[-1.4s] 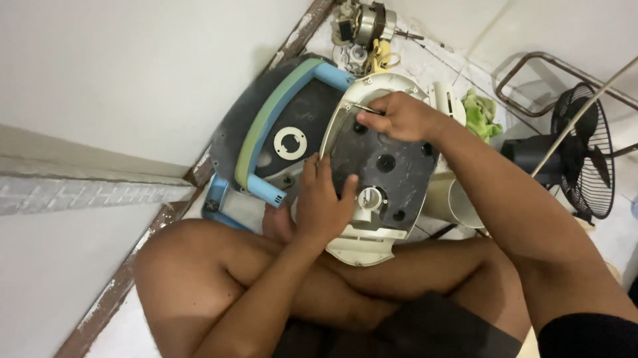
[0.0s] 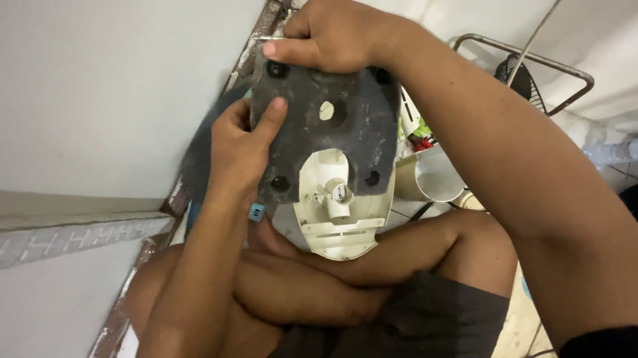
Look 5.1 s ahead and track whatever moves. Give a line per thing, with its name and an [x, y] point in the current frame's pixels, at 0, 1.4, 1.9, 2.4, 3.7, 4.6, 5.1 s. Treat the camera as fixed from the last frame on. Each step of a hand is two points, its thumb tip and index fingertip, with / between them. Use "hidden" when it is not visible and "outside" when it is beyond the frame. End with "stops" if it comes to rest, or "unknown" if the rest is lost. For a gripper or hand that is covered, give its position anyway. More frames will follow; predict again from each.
dark gray weight block with holes: [327, 121] [345, 178] [348, 188] [348, 190] [498, 180] [545, 178] [542, 176]
black-handled screwdriver: [274, 39] [420, 173] [420, 185] [419, 189] [576, 209] [608, 242] [591, 251]
left hand: [281, 99]/[283, 101] [279, 131]/[282, 169] [305, 155]/[294, 178] [298, 162]/[301, 172] [485, 115]/[483, 119] [517, 106]/[498, 104] [505, 122]/[500, 117]
right hand: [265, 52]/[317, 58] [398, 173]/[408, 183] [398, 187]/[411, 195] [394, 190]/[411, 196] [549, 200]/[552, 215] [571, 216]/[589, 242] [552, 214]/[582, 245]

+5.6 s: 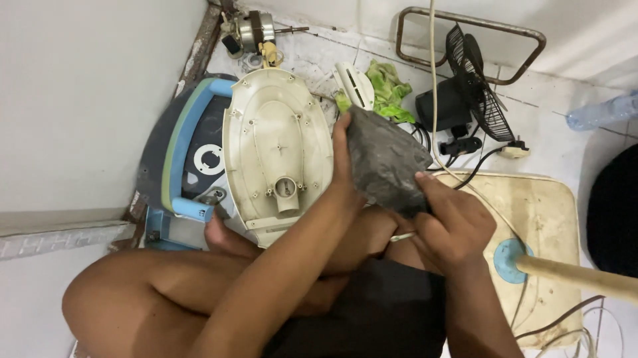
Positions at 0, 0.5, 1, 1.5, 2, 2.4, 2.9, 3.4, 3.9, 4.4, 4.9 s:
dark gray weight block with holes: [389, 161] [445, 152] [411, 158] [270, 178] [230, 163] [202, 155] [175, 146] [163, 145] [158, 144] [155, 146] [163, 147]
cream oval plastic fan base: [279, 151] [279, 151] [279, 151] [279, 151] [279, 151] [279, 151] [279, 151] [256, 153] [246, 166] [250, 160] [259, 159]
black-handled screwdriver: [407, 236] [525, 216] [517, 180] [362, 155] [337, 149] [359, 153] [317, 198] [284, 230] [254, 257] [315, 191] [322, 178]
left hand: [351, 111]/[371, 111] [375, 96]/[403, 101] [356, 118]/[363, 104] [212, 167]/[209, 145] [177, 166]/[169, 157] [139, 154]/[129, 164] [127, 168]/[137, 148] [115, 171]/[127, 144] [114, 171]/[129, 144] [110, 174]/[123, 148] [112, 174]/[130, 148]
right hand: [399, 206]/[415, 222] [471, 185]/[502, 213] [486, 173]/[493, 175] [337, 153]/[351, 168] [331, 144]/[330, 155] [350, 154]/[347, 160] [312, 199]/[334, 191] [280, 235]/[302, 188] [250, 263]/[261, 215] [300, 190]/[298, 177] [284, 155]/[284, 152]

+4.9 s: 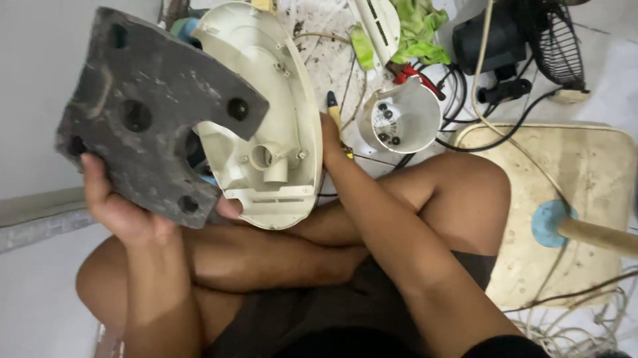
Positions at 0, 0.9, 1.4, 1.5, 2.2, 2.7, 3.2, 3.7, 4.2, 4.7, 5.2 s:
dark gray weight block with holes: [147, 116] [137, 120] [169, 129] [179, 133] [193, 136] [193, 135] [225, 137] [247, 136] [131, 122] [87, 135] [154, 132]
cream oval plastic fan base: [267, 117] [266, 113] [266, 113] [266, 113] [266, 113] [266, 113] [266, 113] [266, 113] [266, 113] [275, 112] [248, 135]
black-handled screwdriver: [343, 139] [361, 105] [443, 112] [453, 104] [451, 100] [451, 101] [441, 95] [393, 129] [295, 149] [306, 128] [281, 146]
white cup-shaped motor cover: [403, 116] [403, 116] [404, 114] [406, 112] [406, 97] [406, 96] [399, 99] [388, 103] stops
left hand: [87, 159]/[106, 120] [77, 162]/[97, 124] [105, 166]/[124, 130] [112, 167]/[131, 132] [122, 148]/[138, 141] [121, 152]/[142, 137] [158, 148]/[172, 136] [189, 148]/[179, 139] [64, 160]/[55, 153] [16, 172]/[19, 164] [103, 163]/[83, 155]
right hand: [296, 111]/[296, 107] [344, 98]/[341, 99] [425, 110]/[430, 101] [439, 100]/[452, 90] [446, 92]/[450, 83] [445, 93]/[448, 91] [426, 94]/[439, 91] [387, 139]/[392, 115] [291, 162]/[290, 125] [306, 138]/[301, 115] [287, 150]/[287, 127]

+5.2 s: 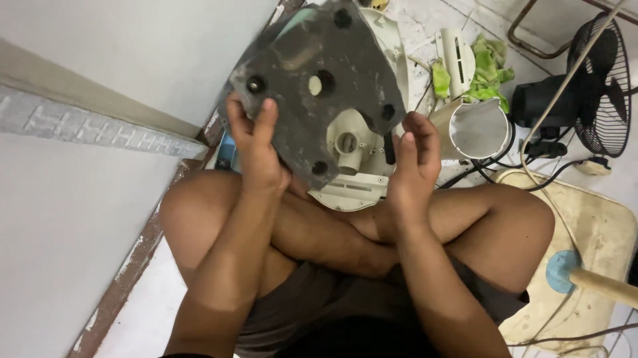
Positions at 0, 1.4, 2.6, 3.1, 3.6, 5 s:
dark gray weight block with holes: [319, 87] [332, 69] [298, 64] [295, 76] [316, 85] [465, 81]
left hand: [271, 99]/[251, 88] [365, 117]/[390, 114] [278, 96]/[239, 73] [243, 88]/[220, 68] [251, 86]/[237, 75] [322, 90]/[330, 57]
right hand: [409, 136]/[414, 117] [395, 101]/[376, 90] [493, 162]/[485, 145] [487, 129]/[494, 115] [416, 122]/[383, 108] [515, 120]/[520, 106]

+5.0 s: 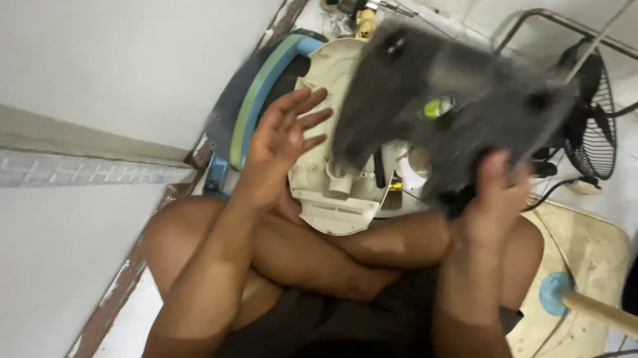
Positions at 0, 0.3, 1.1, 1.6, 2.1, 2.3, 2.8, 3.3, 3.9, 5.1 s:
dark gray weight block with holes: [449, 107] [483, 28] [430, 55] [426, 74] [436, 85] stops
cream oval plastic fan base: [339, 137] [339, 137] [341, 126] [343, 129] [343, 126] [343, 125] [355, 127] [356, 128] [346, 127] [337, 119]
left hand: [297, 131]/[308, 94] [304, 135]/[298, 131] [297, 132]/[278, 127] [282, 137]/[283, 129] [280, 129]/[281, 111] [288, 127]/[283, 112] [302, 132]/[302, 124] [309, 128]/[307, 109] [314, 149]/[314, 156] [451, 141]/[456, 142]
right hand: [496, 153]/[502, 136] [516, 22]/[527, 34] [464, 32]/[463, 42] [444, 68]/[450, 48] [368, 143]/[378, 116] [376, 144]/[410, 118] [393, 137]/[395, 127] [387, 138]/[391, 132] [393, 141]/[395, 129] [403, 141]/[402, 132]

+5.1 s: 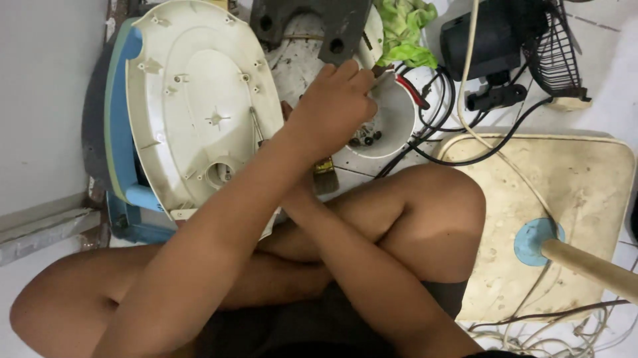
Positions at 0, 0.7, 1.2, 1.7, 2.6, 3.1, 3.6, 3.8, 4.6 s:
cream oval plastic fan base: [211, 119] [210, 129] [222, 122] [177, 116] [127, 115] [131, 120] [148, 116] [191, 106] [226, 120]
left hand: [352, 112]/[357, 113] [150, 147]/[138, 136] [158, 133]/[162, 129] [112, 125]/[118, 121] [37, 98]/[54, 97] [40, 98]/[44, 99] [52, 97]/[69, 99] [105, 110]/[110, 109] [169, 116]/[172, 108]
right hand: [298, 125]/[299, 112] [254, 109]/[259, 101] [276, 113]/[274, 104] [244, 127]/[248, 80] [263, 214]/[259, 205] [289, 190]/[291, 184] [283, 160]/[281, 145] [280, 140]/[278, 121] [269, 146]/[287, 116]

